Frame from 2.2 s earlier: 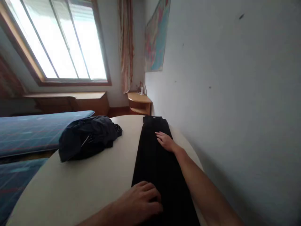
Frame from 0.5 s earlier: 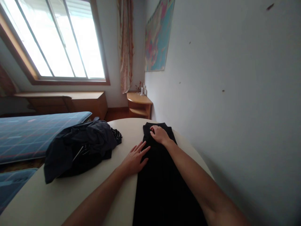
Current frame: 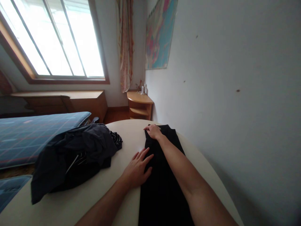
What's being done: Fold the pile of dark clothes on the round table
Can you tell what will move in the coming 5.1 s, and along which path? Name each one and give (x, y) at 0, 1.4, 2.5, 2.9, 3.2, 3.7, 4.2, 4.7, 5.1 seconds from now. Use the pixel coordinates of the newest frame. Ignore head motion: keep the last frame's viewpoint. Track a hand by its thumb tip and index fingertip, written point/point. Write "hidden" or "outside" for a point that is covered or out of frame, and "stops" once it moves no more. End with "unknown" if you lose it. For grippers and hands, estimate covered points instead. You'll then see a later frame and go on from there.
black shirt: (161, 176) (165, 181) (159, 189) (160, 193) (160, 193) (160, 195) (159, 202) (159, 199) (159, 200)
left hand: (149, 168)/(154, 155) (149, 167)/(153, 156) (154, 184)/(153, 166) outside/(168, 203) outside/(168, 206) outside/(164, 220) outside outside outside
right hand: (147, 129)/(144, 129) (153, 159)/(154, 148) (160, 165)/(156, 154) (159, 172)/(157, 158) (158, 171)/(156, 157) (157, 173)/(154, 160) (159, 187)/(156, 166) (161, 191)/(157, 173) outside

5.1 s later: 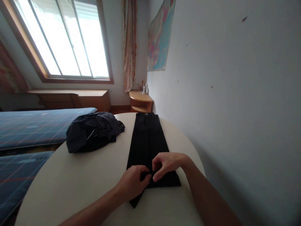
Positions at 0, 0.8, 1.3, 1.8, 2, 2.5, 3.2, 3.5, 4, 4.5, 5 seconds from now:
black shirt: (150, 153) (150, 152) (150, 148) (149, 142) (148, 141) (148, 143) (146, 148) (147, 150) (146, 163) (146, 158) (146, 161)
left hand: (149, 176)/(150, 178) (151, 174)/(153, 176) (150, 168)/(147, 168) (136, 157)/(136, 149) (135, 157)/(137, 148) (133, 159)/(137, 151) (132, 152)/(135, 149) (131, 157)/(136, 151) (132, 162)/(135, 161) (130, 152)/(132, 146) (130, 154)/(132, 146)
right hand: (155, 181)/(156, 174) (156, 183)/(156, 172) (151, 170)/(148, 166) (153, 145)/(150, 143) (151, 143)/(149, 141) (151, 148)/(148, 146) (151, 144)/(147, 142) (151, 148)/(147, 146) (150, 156)/(145, 154) (150, 147)/(149, 141) (154, 154)/(153, 148)

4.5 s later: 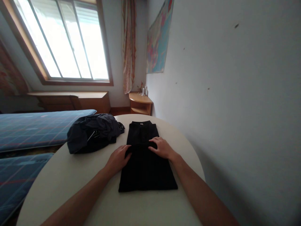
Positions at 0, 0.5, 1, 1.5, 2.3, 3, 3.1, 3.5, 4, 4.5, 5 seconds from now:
black shirt: (145, 158) (146, 161) (145, 172) (144, 168) (145, 179) (145, 181) (145, 182) (145, 181) (145, 182) stops
left hand: (130, 152)/(132, 147) (130, 155)/(131, 146) (131, 158)/(132, 156) (129, 149)/(131, 148) (127, 152)/(129, 150) (127, 158)/(131, 154) (128, 159)/(130, 156) (127, 147)/(129, 146) (128, 153)/(132, 149) (129, 153)/(130, 151) (129, 152)/(131, 148)
right hand: (149, 148)/(149, 141) (153, 154)/(153, 149) (155, 162)/(154, 157) (154, 148)/(153, 146) (156, 151)/(154, 149) (154, 155)/(152, 152) (156, 156)/(153, 154) (155, 145)/(153, 143) (155, 150)/(152, 147) (158, 153)/(155, 152) (156, 150)/(154, 147)

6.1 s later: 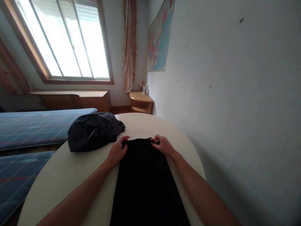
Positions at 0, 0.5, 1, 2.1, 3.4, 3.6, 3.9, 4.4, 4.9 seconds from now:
black shirt: (146, 182) (146, 182) (146, 179) (149, 178) (149, 156) (150, 154) (150, 151) stops
left hand: (126, 145)/(129, 138) (131, 146)/(135, 144) (132, 137)/(133, 134) (155, 172)/(156, 154) (147, 164)/(150, 150) (154, 180)/(161, 166) (146, 174)/(157, 168) (151, 192)/(161, 168) (153, 194)/(160, 172)
right hand: (152, 144)/(154, 143) (154, 145)/(146, 143) (150, 136)/(144, 134) (147, 141)/(146, 139) (156, 139)/(158, 134) (155, 139)/(157, 134) (145, 146)/(143, 141) (164, 138)/(170, 133) (168, 138)/(171, 138)

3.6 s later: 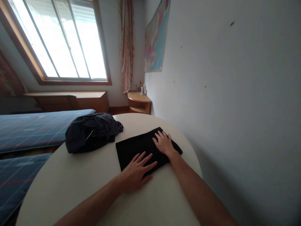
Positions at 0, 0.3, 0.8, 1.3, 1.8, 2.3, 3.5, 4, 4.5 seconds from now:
black shirt: (148, 153) (148, 150) (146, 150) (146, 151) (147, 151) (147, 151) (146, 152) (134, 158) (133, 159)
left hand: (152, 178)/(159, 164) (144, 172)/(155, 167) (149, 190)/(159, 167) (151, 192)/(158, 170) (150, 194)/(157, 170) (150, 175)/(156, 164) (131, 152)/(132, 147) (118, 140)/(122, 140) (122, 143)/(124, 138)
right hand: (153, 138)/(155, 133) (143, 146)/(141, 140) (162, 137)/(167, 132) (166, 137)/(169, 138) (165, 136)/(170, 139) (166, 133)/(168, 133) (160, 126)/(162, 126) (129, 136)/(132, 133) (122, 148)/(122, 147)

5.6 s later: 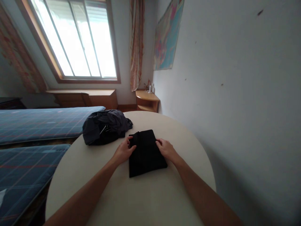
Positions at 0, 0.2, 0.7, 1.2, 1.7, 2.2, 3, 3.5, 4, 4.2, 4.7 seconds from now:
black shirt: (146, 153) (146, 153) (143, 152) (143, 152) (142, 153) (142, 153) (142, 154) (142, 154) (143, 159) (143, 159) (141, 156)
left hand: (136, 145)/(134, 137) (138, 145)/(136, 135) (134, 144)/(132, 132) (133, 144)/(130, 133) (131, 144)/(129, 134) (132, 144)/(130, 134) (136, 144)/(136, 137) (132, 140)/(128, 134) (133, 145)/(130, 137) (133, 146)/(130, 138) (132, 144)/(131, 135)
right hand: (156, 141)/(155, 140) (157, 142)/(155, 140) (156, 142)/(156, 142) (154, 143)/(155, 144) (154, 142)/(155, 144) (154, 143)/(155, 147) (141, 153)/(145, 141) (143, 157)/(145, 141) (144, 160)/(143, 144) (144, 160)/(143, 144) (144, 152)/(144, 142)

